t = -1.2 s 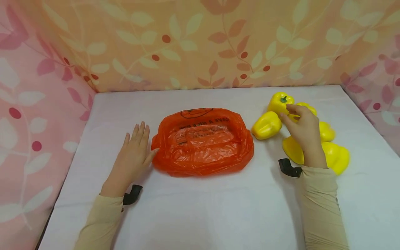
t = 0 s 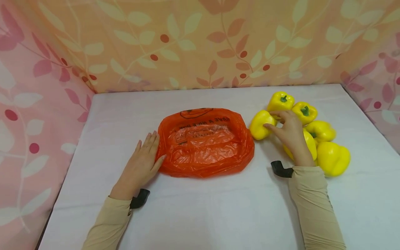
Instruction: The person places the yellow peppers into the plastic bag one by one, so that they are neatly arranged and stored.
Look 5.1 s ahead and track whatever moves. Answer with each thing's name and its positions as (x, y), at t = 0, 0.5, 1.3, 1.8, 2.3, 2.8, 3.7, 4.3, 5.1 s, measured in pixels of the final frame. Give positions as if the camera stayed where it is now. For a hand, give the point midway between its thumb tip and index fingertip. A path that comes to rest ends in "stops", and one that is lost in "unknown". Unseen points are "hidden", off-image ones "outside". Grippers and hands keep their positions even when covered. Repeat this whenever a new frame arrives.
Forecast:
yellow bell pepper: (262, 125) (263, 125) (263, 122) (265, 109) (254, 107) (233, 106) (198, 115) (187, 121) (181, 124)
right hand: (268, 119) (268, 118) (266, 117) (267, 105) (257, 101) (235, 102) (198, 112) (185, 118) (181, 120)

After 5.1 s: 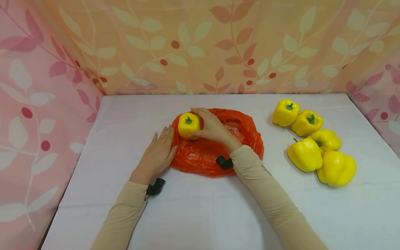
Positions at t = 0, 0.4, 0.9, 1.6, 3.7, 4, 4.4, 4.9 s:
right hand: (188, 122) (190, 126) (191, 124) (195, 119) (289, 135) (303, 134) (311, 136) (308, 139)

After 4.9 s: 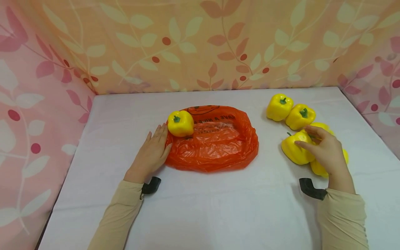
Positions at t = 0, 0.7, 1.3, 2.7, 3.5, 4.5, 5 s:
yellow bell pepper: (298, 147) (296, 146) (287, 144) (279, 138) (275, 129) (241, 120) (227, 119)
right hand: (301, 132) (297, 135) (289, 133) (284, 132) (282, 126) (247, 118) (232, 117)

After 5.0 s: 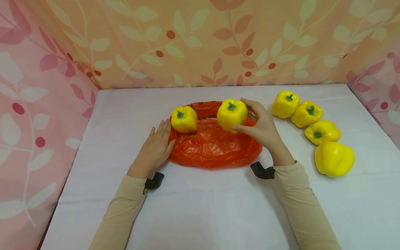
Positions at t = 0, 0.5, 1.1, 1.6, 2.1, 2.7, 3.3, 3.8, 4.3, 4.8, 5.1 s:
yellow bell pepper: (232, 115) (219, 113) (210, 115) stops
right hand: (237, 113) (222, 110) (213, 113) (210, 114) (214, 115) stops

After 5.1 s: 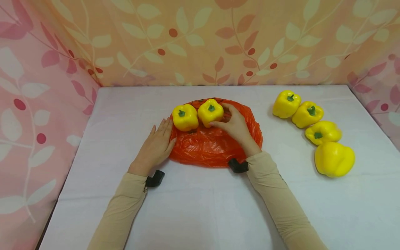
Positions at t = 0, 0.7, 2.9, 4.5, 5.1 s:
yellow bell pepper: (334, 159) (334, 159) (334, 159) hidden (306, 153)
right hand: (215, 112) (236, 113) (357, 147) unknown

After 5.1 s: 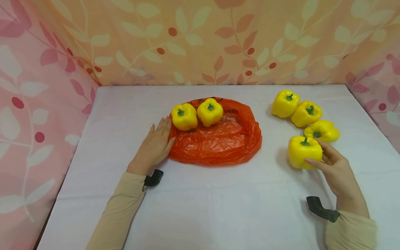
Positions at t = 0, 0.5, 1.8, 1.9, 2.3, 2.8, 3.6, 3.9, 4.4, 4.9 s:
yellow bell pepper: (304, 152) (292, 149) (262, 131) (260, 130) (251, 124) (241, 119) (227, 122) (213, 128) (195, 135) (188, 136)
right hand: (312, 147) (299, 146) (266, 127) (264, 126) (255, 120) (247, 114) (231, 118) (217, 124) (199, 130) (191, 132)

